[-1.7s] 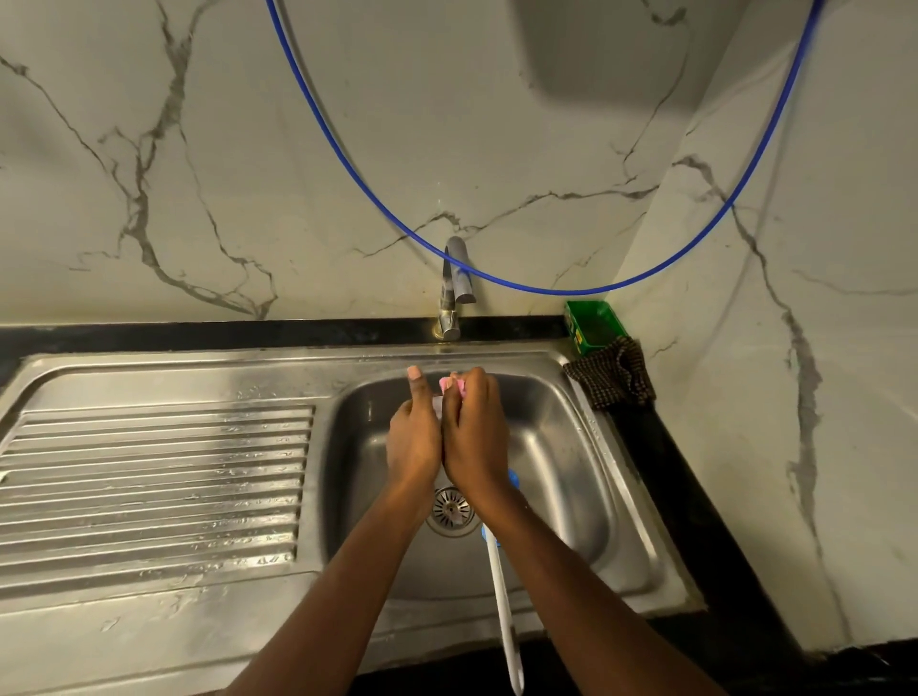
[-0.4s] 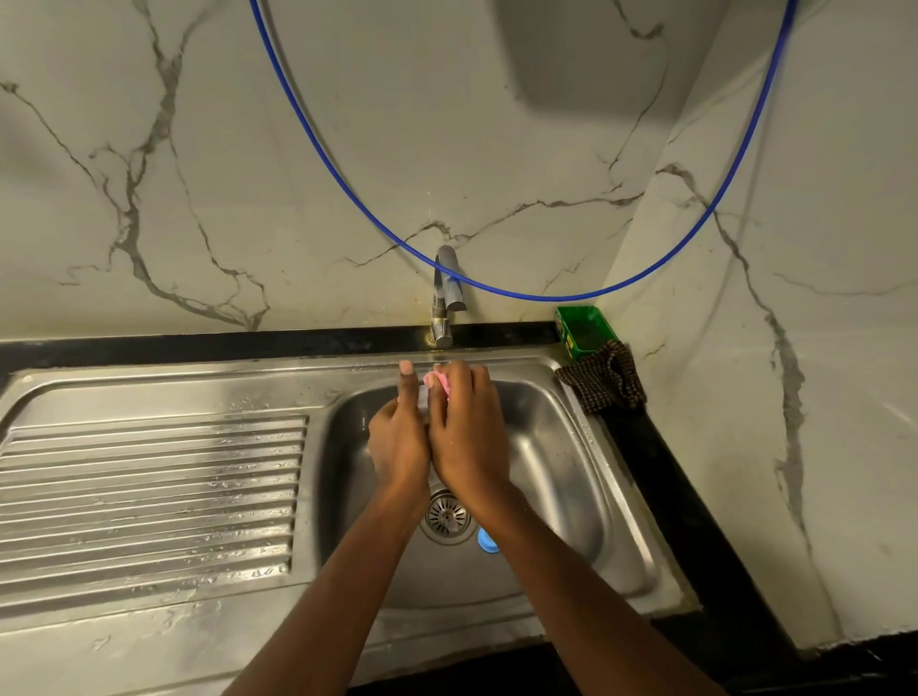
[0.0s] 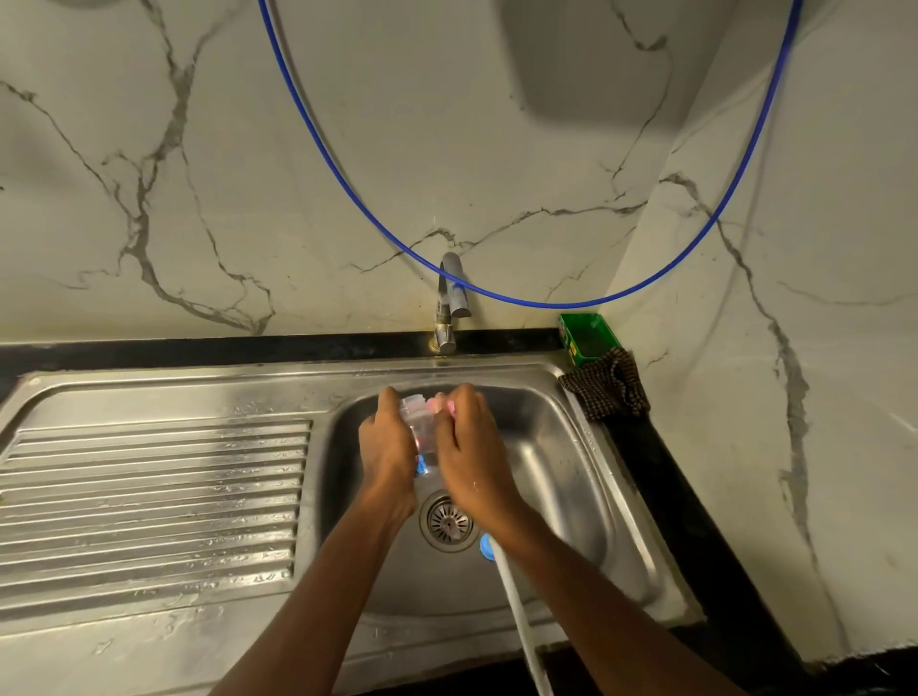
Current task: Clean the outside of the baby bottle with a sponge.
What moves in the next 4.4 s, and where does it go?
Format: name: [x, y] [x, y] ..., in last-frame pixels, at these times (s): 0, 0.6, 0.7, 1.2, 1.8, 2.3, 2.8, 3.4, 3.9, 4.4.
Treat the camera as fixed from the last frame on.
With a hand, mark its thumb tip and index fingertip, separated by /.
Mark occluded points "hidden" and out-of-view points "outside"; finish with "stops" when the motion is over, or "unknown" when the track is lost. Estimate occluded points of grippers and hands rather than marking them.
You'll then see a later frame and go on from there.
clear baby bottle: [422, 429] [432, 429] [435, 425] [428, 427] [441, 417] [421, 428] [435, 424] [413, 424] [427, 425] [415, 434]
pink sponge brush with white handle: [443, 406] [458, 393] [463, 389] [453, 388] [468, 382] [436, 399] [458, 390] [426, 403] [449, 385] [434, 402]
left hand: [398, 395]/[427, 408] [403, 373]/[421, 389] [397, 361]/[432, 392] [411, 375]/[431, 395] [396, 346]/[443, 377] [400, 384]/[433, 399] [405, 368]/[440, 392] [396, 382]/[427, 397] [401, 375]/[431, 387] [390, 389]/[422, 398]
right hand: [433, 407]/[436, 414] [455, 392]/[456, 401] [459, 390]/[459, 396] [440, 391]/[442, 391] [469, 381]/[467, 385] [425, 401]/[429, 398] [452, 388]/[453, 400] [421, 399]/[425, 395] [446, 381]/[448, 388] [424, 409]/[430, 404]

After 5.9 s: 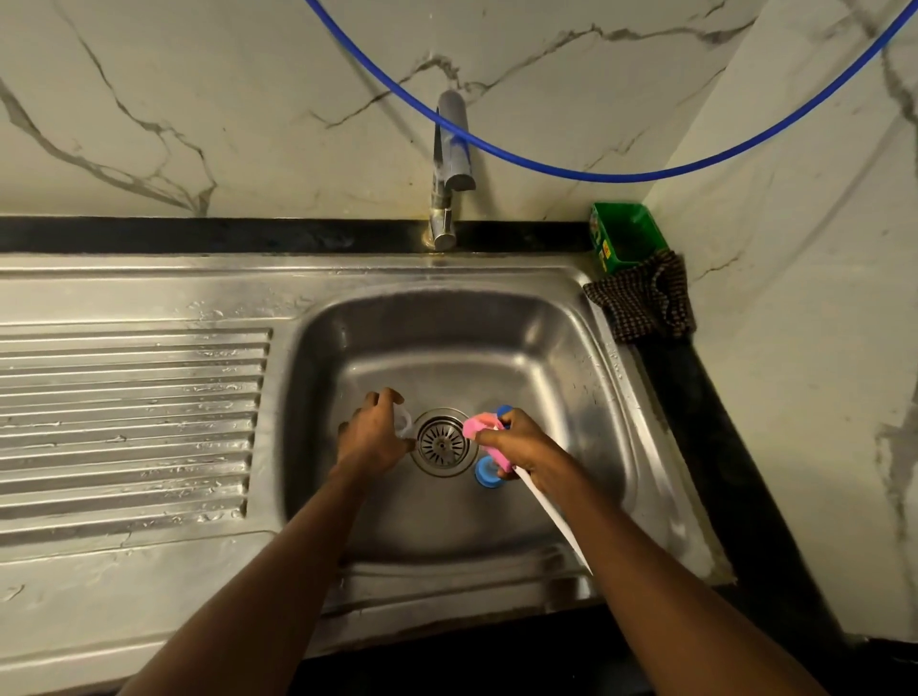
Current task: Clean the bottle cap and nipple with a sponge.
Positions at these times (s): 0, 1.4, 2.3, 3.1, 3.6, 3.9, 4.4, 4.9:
clear baby bottle: [400, 423] hidden [380, 498] stops
pink sponge brush with white handle: [488, 436] [473, 411] [451, 434] [472, 407] [480, 381] [491, 410] [481, 365] [477, 395]
light blue bottle ring with nipple: [489, 472] [447, 412] [395, 416] [416, 382] [429, 391] [435, 383] [439, 366] [424, 371]
left hand: [420, 446]/[399, 399] [437, 395]/[462, 398] [409, 416]/[416, 383] [432, 403]/[442, 351] [445, 412]/[448, 349] [440, 415]/[443, 345] [440, 367]/[452, 330] [429, 384]/[437, 338]
right hand: [472, 432]/[483, 428] [474, 416]/[468, 411] [425, 403]/[422, 406] [449, 369]/[440, 382] [469, 386]/[461, 378] [458, 371]/[448, 375] [462, 359]/[464, 364] [452, 363]/[440, 368]

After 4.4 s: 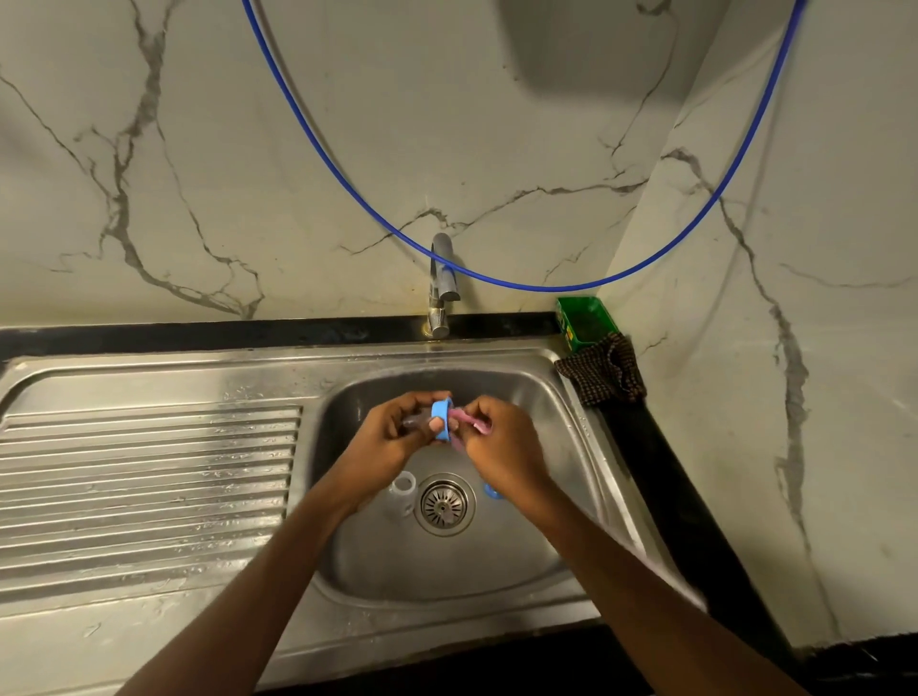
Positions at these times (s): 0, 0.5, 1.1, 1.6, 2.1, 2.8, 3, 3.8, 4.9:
pink sponge brush with white handle: [469, 422] [467, 444] [459, 449] [480, 418] [465, 418] [449, 409] [456, 400] [462, 393] [476, 378]
light blue bottle ring with nipple: [439, 419] [428, 423] [424, 432] [451, 434] [442, 435] [442, 435] [441, 422] [449, 415] [455, 401]
left hand: [439, 423]/[447, 397] [431, 436]/[437, 403] [435, 444]/[442, 407] [444, 443]/[454, 444] [439, 441]/[451, 439] [435, 414]/[450, 425] [432, 411]/[447, 415] [442, 399]/[457, 412] [443, 386]/[463, 398]
right hand: [455, 418]/[457, 421] [448, 420]/[440, 425] [440, 429]/[442, 423] [467, 415]/[466, 418] [460, 412]/[456, 416] [450, 406]/[452, 416] [453, 400]/[457, 408] [457, 393]/[459, 391] [470, 379]/[473, 379]

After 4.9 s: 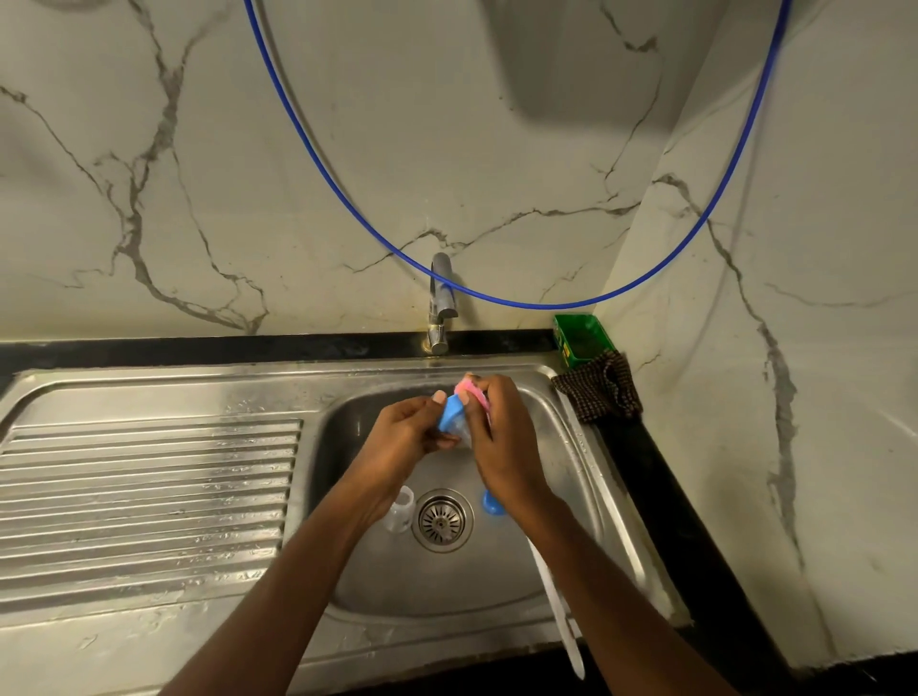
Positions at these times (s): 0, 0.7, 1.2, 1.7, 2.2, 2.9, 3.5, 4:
pink sponge brush with white handle: [472, 392] [472, 397] [463, 394] [446, 397] [437, 397] [436, 391] [437, 393] [429, 395]
light blue bottle ring with nipple: [452, 415] [449, 418] [445, 418] [428, 415] [425, 419] [412, 414] [419, 413] [406, 418]
left hand: [440, 400]/[460, 411] [429, 414]/[444, 415] [429, 404]/[447, 414] [416, 409]/[435, 413] [421, 411]/[436, 418] [395, 416]/[410, 411] [411, 416]/[425, 416] [391, 421]/[408, 413]
right hand: [466, 393]/[469, 393] [465, 393]/[465, 401] [456, 390]/[458, 394] [441, 398]/[445, 404] [431, 394]/[432, 398] [428, 388]/[433, 398] [430, 389]/[432, 395] [422, 391]/[425, 395]

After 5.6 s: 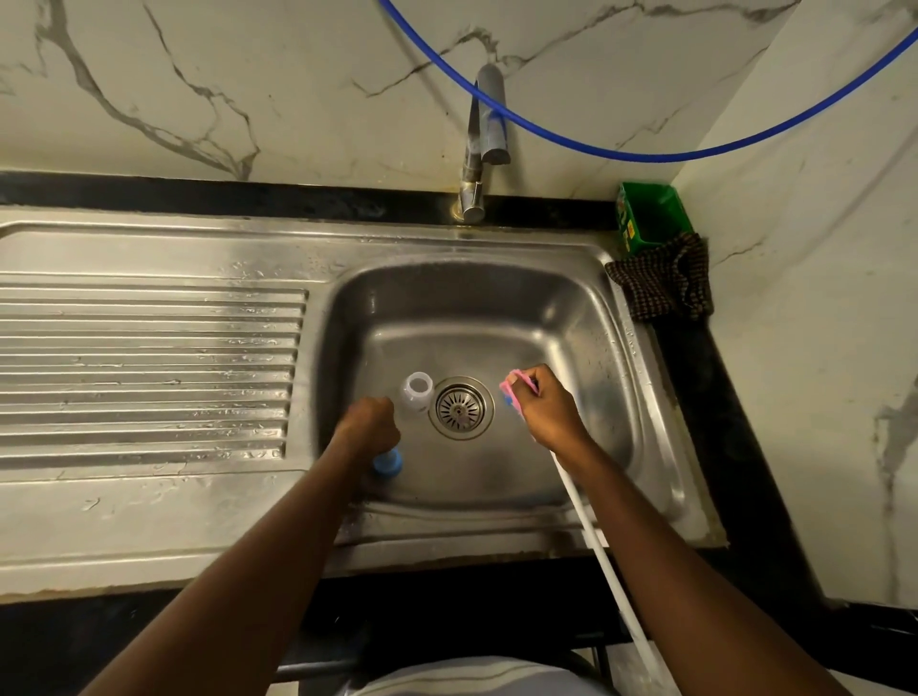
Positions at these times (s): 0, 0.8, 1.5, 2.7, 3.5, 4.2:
pink sponge brush with white handle: [518, 386] [578, 396] [513, 364] [495, 371] [480, 384] [471, 395]
dark blue bottle cap: [508, 400] [525, 387] [494, 372] [445, 360] [440, 338] [451, 353]
left hand: [388, 426]/[381, 421] [526, 406]/[520, 373] [484, 350]/[504, 355] [444, 345]/[465, 315] [442, 345]/[460, 319] [450, 305]/[461, 339]
right hand: [512, 376]/[515, 387] [575, 372]/[572, 381] [517, 383]/[507, 358] [463, 368]/[452, 352] [464, 352]/[445, 350] [463, 367]/[449, 368]

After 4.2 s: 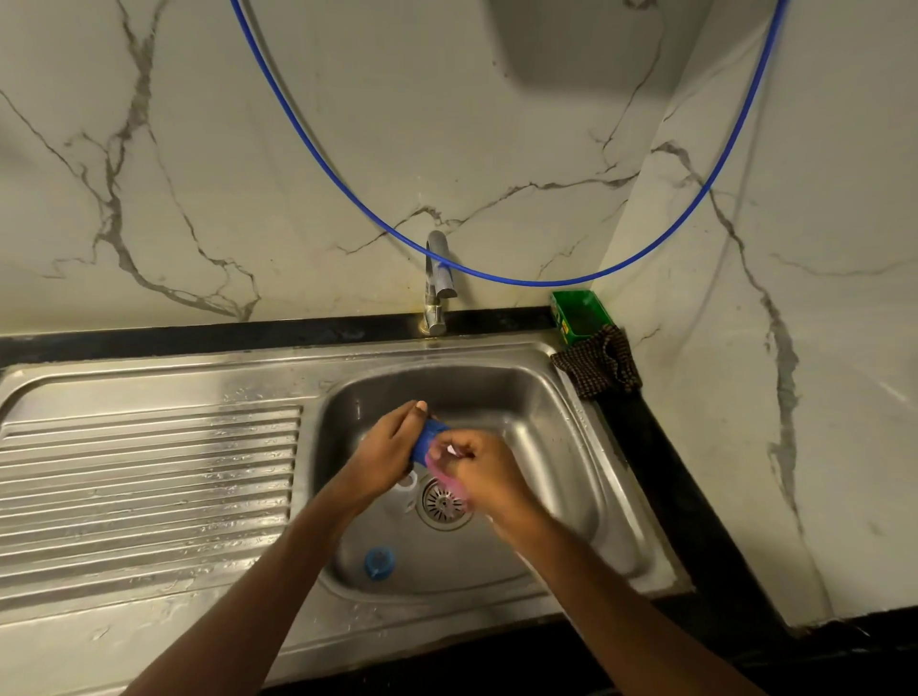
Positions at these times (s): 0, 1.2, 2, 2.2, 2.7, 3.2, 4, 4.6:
pink sponge brush with white handle: [448, 474] [451, 458] [450, 394] [431, 409] [458, 395] [464, 382] stops
dark blue bottle cap: [427, 441] [436, 422] [440, 431] [423, 429] [445, 428] [452, 427] [455, 420] [453, 414]
left hand: [424, 404]/[435, 430] [421, 387]/[440, 417] [435, 397]/[464, 409] [420, 399]/[445, 406] [431, 392]/[452, 400] [434, 384]/[457, 401] [435, 392]/[453, 401] [427, 376]/[479, 395]
right hand: [439, 451]/[428, 454] [440, 442]/[430, 440] [452, 398]/[447, 375] [440, 409]/[435, 389] [461, 401]/[458, 401] [466, 392]/[470, 379] [470, 398]/[468, 397] [464, 389]/[466, 379]

